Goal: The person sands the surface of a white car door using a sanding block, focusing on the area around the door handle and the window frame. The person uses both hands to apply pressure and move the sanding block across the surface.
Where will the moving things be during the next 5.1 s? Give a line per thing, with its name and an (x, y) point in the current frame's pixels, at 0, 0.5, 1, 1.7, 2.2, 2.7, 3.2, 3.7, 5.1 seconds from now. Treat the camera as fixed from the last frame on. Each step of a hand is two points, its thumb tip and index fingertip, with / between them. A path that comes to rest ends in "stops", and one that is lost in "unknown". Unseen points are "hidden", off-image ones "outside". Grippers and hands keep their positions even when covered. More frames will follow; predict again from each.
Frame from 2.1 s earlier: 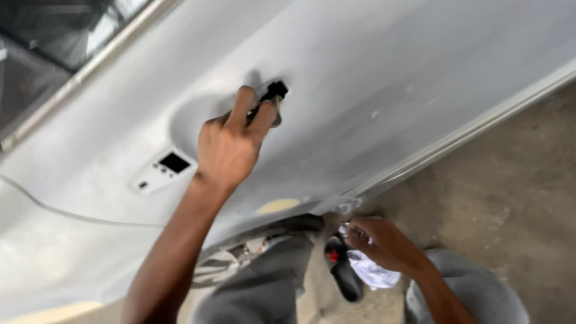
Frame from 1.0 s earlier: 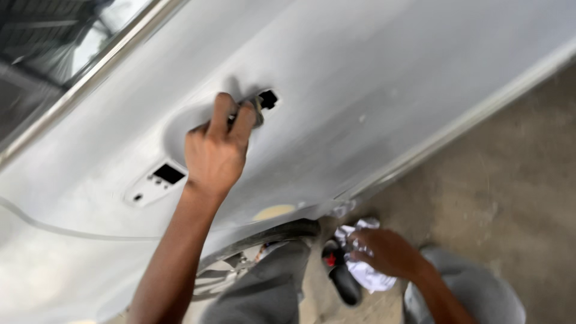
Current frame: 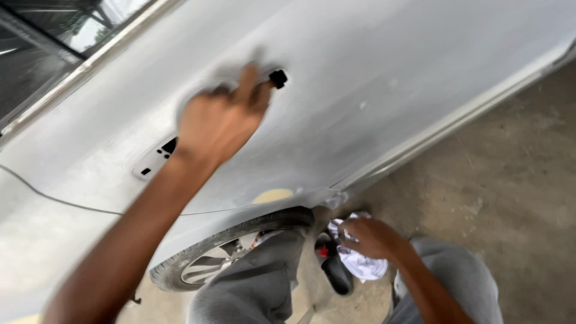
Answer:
gray sanding pad: (248, 94) (348, 187) (324, 172) (334, 55) (327, 57) (335, 33) (301, 16) (350, 31) (348, 38)
left hand: (242, 107)/(255, 93) (349, 204)/(339, 180) (312, 193)/(308, 169) (240, 205)/(234, 185) (229, 223)/(223, 207) (209, 194)/(199, 178) (196, 190)/(192, 183) (211, 214)/(207, 203) (268, 226)/(263, 226)
right hand: (342, 244)/(344, 231) (335, 210)/(343, 194) (346, 167)/(343, 165) (346, 80)/(331, 59) (344, 84)/(325, 59) (345, 58)/(328, 31) (313, 31)/(294, 11) (341, 30)/(340, 20) (332, 24)/(340, 26)

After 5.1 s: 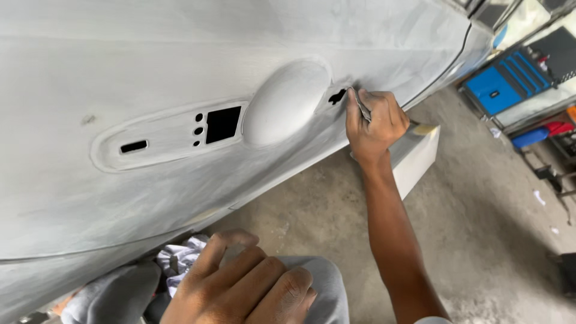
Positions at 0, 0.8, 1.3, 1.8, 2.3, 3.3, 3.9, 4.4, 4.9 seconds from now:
left hand: (305, 285)/(284, 285) (298, 291)/(284, 290) (303, 283)/(285, 284) (298, 284)/(280, 286) (291, 292)/(275, 294) (295, 280)/(278, 283) (301, 263)/(282, 269) (300, 265)/(284, 267) (288, 265)/(269, 269)
right hand: (350, 85)/(363, 95) (355, 84)/(366, 94) (354, 88)/(365, 98) (353, 91)/(362, 105) (352, 99)/(362, 111) (359, 92)/(370, 105) (357, 87)/(367, 99) (353, 85)/(366, 93) (353, 84)/(362, 93)

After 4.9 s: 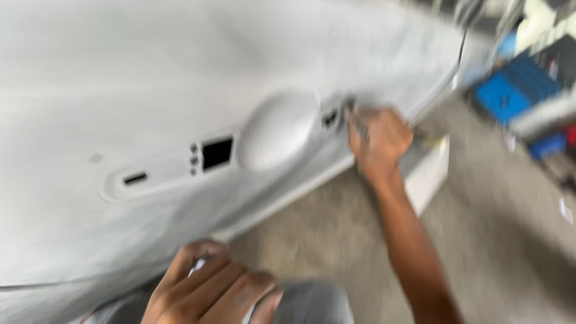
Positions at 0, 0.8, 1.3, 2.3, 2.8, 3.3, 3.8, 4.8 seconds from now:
gray sanding pad: (357, 123) (341, 123) (340, 119) (373, 115) (347, 113) (360, 120) (330, 145) (345, 134)
left hand: (280, 285)/(262, 289) (280, 292)/(266, 294) (282, 297)/(271, 298) (259, 272)/(247, 276) (286, 281)/(274, 283) (277, 279)/(266, 284) (267, 270)/(260, 269) (289, 278)/(279, 281)
right hand: (342, 107)/(351, 115) (334, 118)/(342, 113) (336, 100)/(343, 110) (371, 102)/(376, 104) (333, 104)/(350, 104) (341, 100)/(352, 104) (326, 129)/(339, 131) (326, 132)/(343, 128)

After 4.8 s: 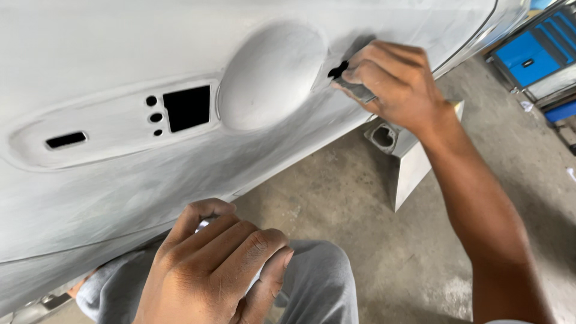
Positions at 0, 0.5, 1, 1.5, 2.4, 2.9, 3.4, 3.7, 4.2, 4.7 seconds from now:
gray sanding pad: (356, 88) (348, 102) (375, 105) (337, 173) (349, 171) (361, 201) (355, 209) (365, 221) (355, 198) (341, 209)
left hand: (287, 251)/(275, 254) (292, 254)/(275, 262) (288, 236)/(280, 233) (309, 194)/(308, 179) (320, 194)/(326, 182) (326, 210)/(336, 194) (332, 215)/(336, 203) (333, 221)/(340, 208) (350, 228)/(325, 207) (348, 230)/(327, 214)
right hand: (334, 85)/(355, 80) (326, 92)/(350, 92) (375, 99)/(369, 89) (340, 170)/(335, 160) (369, 194)/(374, 179) (377, 233)/(382, 185) (365, 243)/(362, 162) (374, 257)/(368, 179) (338, 230)/(354, 159) (332, 248)/(342, 168)

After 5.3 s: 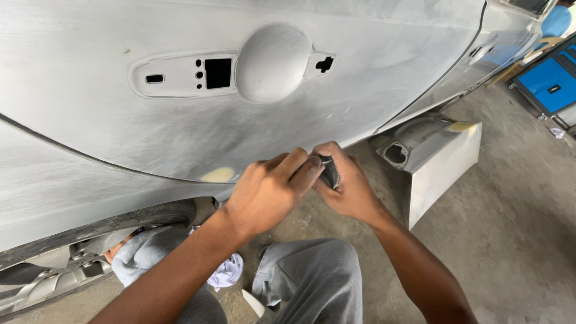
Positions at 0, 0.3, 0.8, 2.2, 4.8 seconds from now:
gray sanding pad: (327, 170) (335, 158) (337, 157) outside hidden
left hand: (308, 174)/(311, 163) (316, 171)/(324, 150) (320, 175)/(322, 155) outside (274, 49)/(239, 20)
right hand: (310, 180)/(312, 157) (317, 165)/(329, 135) (317, 171)/(328, 140) outside unknown

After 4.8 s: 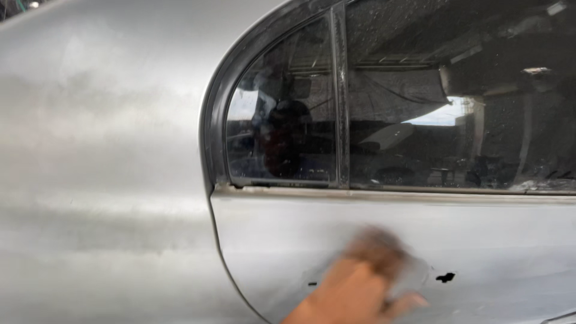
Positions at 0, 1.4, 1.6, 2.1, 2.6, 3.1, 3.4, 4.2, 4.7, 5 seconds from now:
gray sanding pad: hidden (347, 196) (294, 189) (310, 222) (254, 228) (245, 223) (234, 223) (396, 225) (436, 229) (443, 228)
left hand: (404, 281)/(378, 251) (221, 218)/(233, 182) (215, 216)/(220, 177) (207, 228)/(220, 205) (210, 236)/(214, 214) (205, 228)/(203, 199) (215, 227)/(210, 201) (219, 239)/(225, 213) (202, 247)/(208, 223) (195, 247)/(203, 223)

